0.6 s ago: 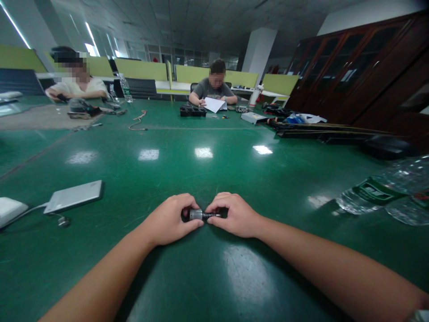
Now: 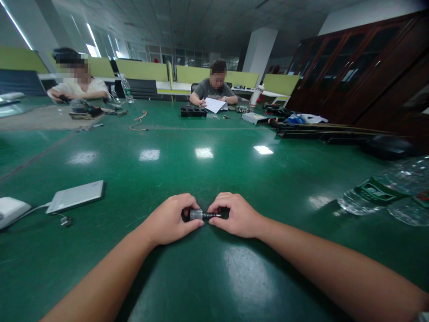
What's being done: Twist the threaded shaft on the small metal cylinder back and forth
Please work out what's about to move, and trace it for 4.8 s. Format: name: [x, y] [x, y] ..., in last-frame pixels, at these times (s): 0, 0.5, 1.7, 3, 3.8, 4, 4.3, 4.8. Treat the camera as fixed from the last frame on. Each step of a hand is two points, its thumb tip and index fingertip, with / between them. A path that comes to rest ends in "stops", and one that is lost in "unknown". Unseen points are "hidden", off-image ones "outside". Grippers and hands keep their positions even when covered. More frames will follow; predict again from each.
small metal cylinder with threaded shaft: [201, 215] [200, 213] [198, 212] [195, 207] [201, 213] stops
left hand: [202, 223]/[198, 215] [200, 221]/[197, 214] [197, 219]/[194, 212] [193, 214]/[189, 209] [202, 221]/[202, 212] stops
right hand: [211, 221]/[207, 216] [210, 220]/[209, 216] [213, 217]/[212, 214] [215, 210]/[214, 208] [209, 218]/[204, 212] stops

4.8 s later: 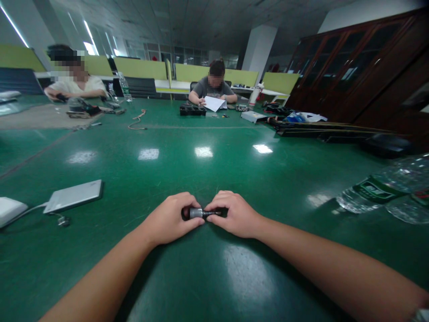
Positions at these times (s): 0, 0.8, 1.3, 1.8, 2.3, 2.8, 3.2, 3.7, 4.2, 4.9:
small metal cylinder with threaded shaft: [201, 213] [201, 213] [199, 211] [199, 211] [199, 211] [197, 209] [196, 209] [194, 207] [197, 210] [200, 214]
left hand: [202, 221]/[199, 214] [201, 221]/[199, 214] [199, 219]/[197, 212] [198, 219]/[196, 211] [197, 218]/[195, 211] [195, 216]/[193, 209] [194, 215]/[192, 209] [192, 212]/[190, 206] [196, 218]/[193, 209] [201, 223]/[199, 214]
right hand: [208, 218]/[204, 214] [209, 218]/[205, 214] [211, 217]/[207, 213] [210, 217]/[209, 214] [211, 215]/[210, 213] [212, 214]/[210, 212] [212, 213]/[211, 211] [214, 211]/[212, 209] [211, 213]/[208, 207] [207, 219]/[203, 214]

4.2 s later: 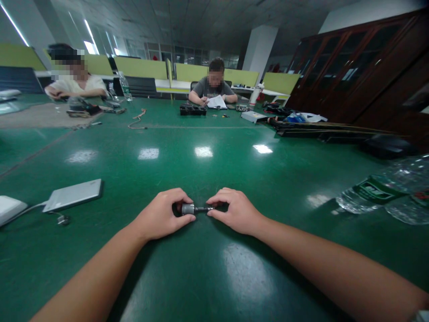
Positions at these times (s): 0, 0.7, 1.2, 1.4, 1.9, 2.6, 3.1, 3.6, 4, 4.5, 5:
right hand: [210, 212]/[206, 207] [206, 218]/[201, 213] [205, 220]/[201, 214] [205, 222]/[201, 215] [205, 220]/[202, 216] [205, 220]/[202, 216] [206, 219]/[203, 216] [207, 219]/[204, 215] [209, 217]/[205, 214] stops

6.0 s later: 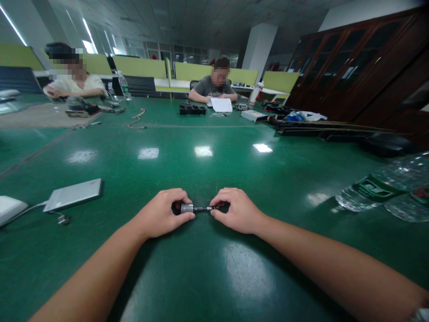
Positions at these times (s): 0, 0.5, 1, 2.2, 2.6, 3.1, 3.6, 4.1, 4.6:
left hand: [193, 215]/[190, 210] [192, 212]/[188, 208] [197, 220]/[195, 211] [199, 222]/[198, 214] [200, 222]/[197, 214] [199, 221]/[197, 214] [199, 221]/[197, 213] [197, 218]/[195, 212] [196, 217]/[194, 211]
right hand: [213, 211]/[210, 209] [213, 209]/[211, 207] [208, 213]/[204, 208] [208, 219]/[203, 216] [209, 220]/[204, 216] [208, 220]/[206, 217] [209, 219]/[207, 216] [210, 216]/[208, 213] [211, 214]/[209, 213]

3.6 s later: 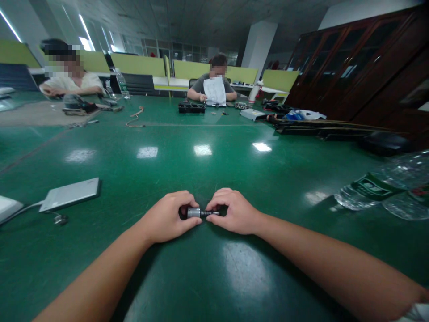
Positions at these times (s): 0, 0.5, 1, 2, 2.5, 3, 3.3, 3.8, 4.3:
left hand: [198, 220]/[197, 212] [197, 218]/[194, 211] [196, 216]/[194, 210] [194, 215]/[192, 210] [193, 213]/[189, 209] [193, 214]/[189, 209] [199, 220]/[197, 210] stops
right hand: [209, 218]/[207, 215] [209, 215]/[208, 212] [211, 213]/[209, 212] [213, 212]/[210, 210] [215, 207]/[212, 205] [212, 208]/[209, 205] [207, 215]/[203, 208] [206, 219]/[201, 213] [206, 219]/[201, 214]

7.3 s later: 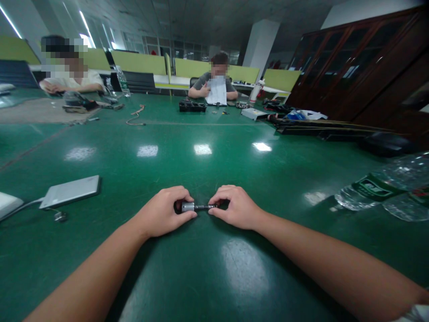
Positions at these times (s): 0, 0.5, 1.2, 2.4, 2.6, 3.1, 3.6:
right hand: [210, 211]/[209, 209] [212, 209]/[210, 207] [210, 208]/[209, 204] [205, 217]/[201, 213] stops

